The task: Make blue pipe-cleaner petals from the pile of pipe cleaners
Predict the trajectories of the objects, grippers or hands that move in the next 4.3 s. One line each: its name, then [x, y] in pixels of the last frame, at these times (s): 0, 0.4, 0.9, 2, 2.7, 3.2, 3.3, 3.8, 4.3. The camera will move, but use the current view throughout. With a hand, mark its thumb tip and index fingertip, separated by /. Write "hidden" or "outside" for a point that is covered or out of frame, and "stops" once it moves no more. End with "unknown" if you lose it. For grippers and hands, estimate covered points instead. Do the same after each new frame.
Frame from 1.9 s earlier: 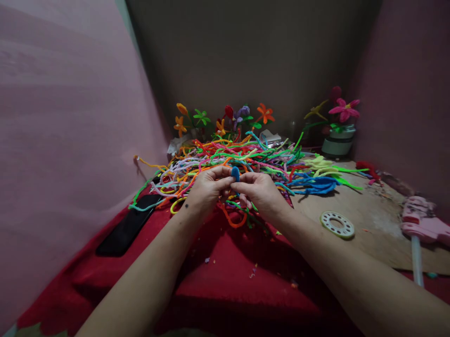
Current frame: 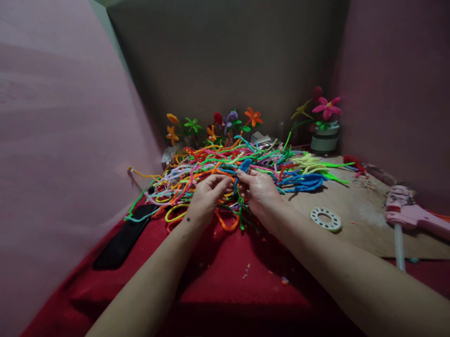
folded blue pipe-cleaner petal: [242, 171] [240, 174] [232, 181] [235, 178] [233, 177] [235, 177] [231, 178] [231, 174] [239, 173]
left hand: [232, 176]/[232, 180] [242, 187]/[236, 194] [227, 181]/[227, 182] [230, 186]/[230, 184] [230, 187]/[229, 191] [224, 187]/[227, 188] [221, 184]/[221, 177] [227, 188]/[231, 198] [231, 187]/[232, 195]
right hand: [235, 171]/[241, 175] [234, 175]/[236, 179] [231, 176]/[234, 181] [234, 185]/[239, 187] [230, 181]/[230, 186] [232, 182]/[242, 185] [231, 179]/[240, 182] [227, 179]/[229, 186] [229, 180]/[237, 183]

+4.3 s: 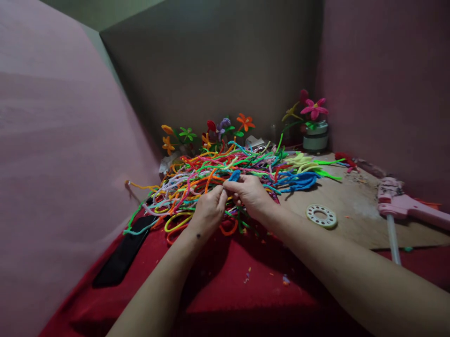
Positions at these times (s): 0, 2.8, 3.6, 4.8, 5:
folded blue pipe-cleaner petal: [234, 178] [305, 196] stops
left hand: [228, 192]/[230, 200] [250, 155]/[248, 161] [194, 160]/[195, 158] [235, 176]/[229, 160] [236, 175]/[228, 153]
right hand: [225, 185]/[233, 188] [220, 190]/[220, 196] [223, 193]/[224, 202] [241, 152]/[238, 151] [239, 154]/[238, 154]

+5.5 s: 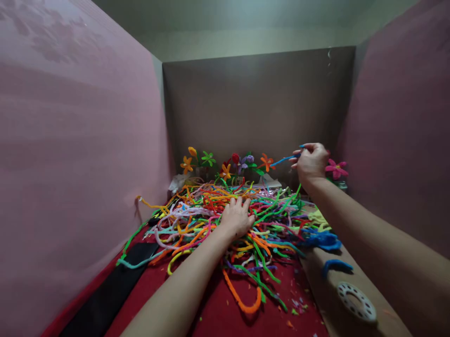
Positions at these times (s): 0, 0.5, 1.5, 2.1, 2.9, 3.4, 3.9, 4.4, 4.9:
blue pipe cleaner: [288, 158] [284, 195] hidden hidden [257, 288] stops
long blue pipe cleaner: hidden hidden [175, 211] [176, 215] [152, 208] [180, 195] [260, 195] [281, 214] [261, 213]
left hand: [256, 215]/[250, 199] [228, 205]/[230, 202] [171, 208]/[174, 203] [166, 215]/[175, 210] [125, 192]/[137, 193] [131, 187]/[138, 188] [216, 205]/[219, 214] [236, 233]/[234, 241] [219, 202]/[217, 203]
right hand: [302, 151]/[300, 147] [282, 192]/[287, 189] [193, 239]/[193, 218] [195, 239]/[195, 223] [195, 240]/[195, 224] [190, 234]/[189, 216] [273, 179]/[261, 182] [314, 182]/[307, 184] [307, 199]/[298, 198]

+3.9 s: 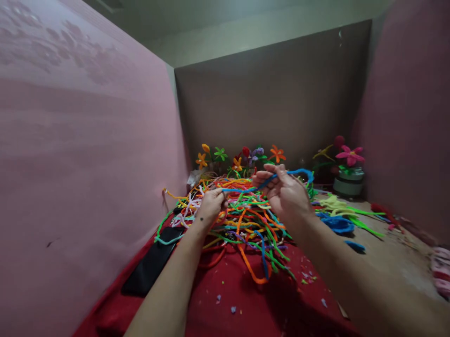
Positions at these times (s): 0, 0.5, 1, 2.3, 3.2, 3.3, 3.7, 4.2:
long blue pipe cleaner: [269, 181] [289, 197] [270, 197] [271, 198] [268, 197] [263, 199] [255, 194] [247, 192]
left hand: [230, 192]/[232, 199] [248, 214]/[247, 222] [232, 188]/[230, 189] [229, 182]/[238, 181] [246, 195]/[251, 196] [245, 196]/[250, 195] [242, 195]/[247, 192] [241, 191]/[245, 190]
right hand: [279, 166]/[268, 168] [321, 167]/[313, 168] [315, 184]/[306, 183] [321, 184]/[323, 192] [309, 185]/[312, 181] [311, 184]/[309, 180] [293, 200]/[283, 191] [290, 202]/[283, 192]

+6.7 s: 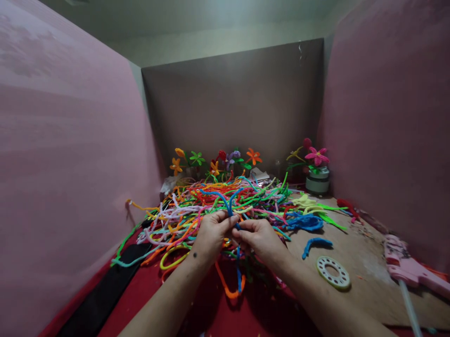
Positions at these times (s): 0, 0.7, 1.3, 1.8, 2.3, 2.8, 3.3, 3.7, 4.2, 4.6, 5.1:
long blue pipe cleaner: [230, 208] [230, 208] [243, 187] [233, 189] [226, 226] [236, 192] [226, 201] [232, 201] [237, 202] [240, 202] [227, 206]
left hand: [242, 216]/[241, 219] [248, 227]/[256, 220] [240, 216]/[243, 214] [241, 223]/[244, 229] [239, 226]/[242, 232] [240, 227]/[241, 234] [238, 223]/[236, 226] [239, 227]/[239, 231] [236, 221]/[239, 220] [238, 213]/[234, 211] [236, 212]/[232, 221]
right hand: [232, 230]/[237, 242] [242, 222]/[243, 219] [243, 221]/[245, 221] [247, 214]/[244, 207] [246, 215]/[241, 213] [244, 213]/[241, 220] [240, 226]/[245, 238] [239, 233]/[249, 242] [241, 230]/[246, 237] [243, 220]/[247, 231] [240, 220]/[236, 229]

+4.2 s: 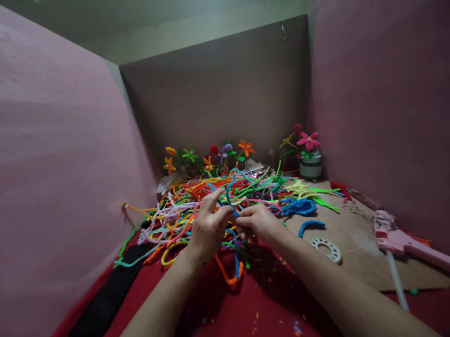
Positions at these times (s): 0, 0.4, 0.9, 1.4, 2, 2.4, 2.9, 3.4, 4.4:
long blue pipe cleaner: [229, 195] [231, 194] [218, 199] [216, 199] [224, 196] [216, 197] [220, 201] [223, 203] [227, 201]
left hand: [229, 212]/[232, 211] [230, 205]/[226, 204] [228, 204]/[225, 214] [227, 203]/[227, 209] [235, 209]/[231, 216] [228, 205]/[225, 214] [231, 208]/[228, 211] [234, 209]/[231, 208] [235, 212]/[236, 208]
right hand: [234, 221]/[240, 227] [235, 212]/[240, 221] [232, 212]/[229, 221] [229, 221]/[231, 223] [227, 219]/[232, 229] [228, 219]/[230, 226] [230, 217]/[229, 224] [232, 217]/[235, 223] [228, 220]/[232, 226]

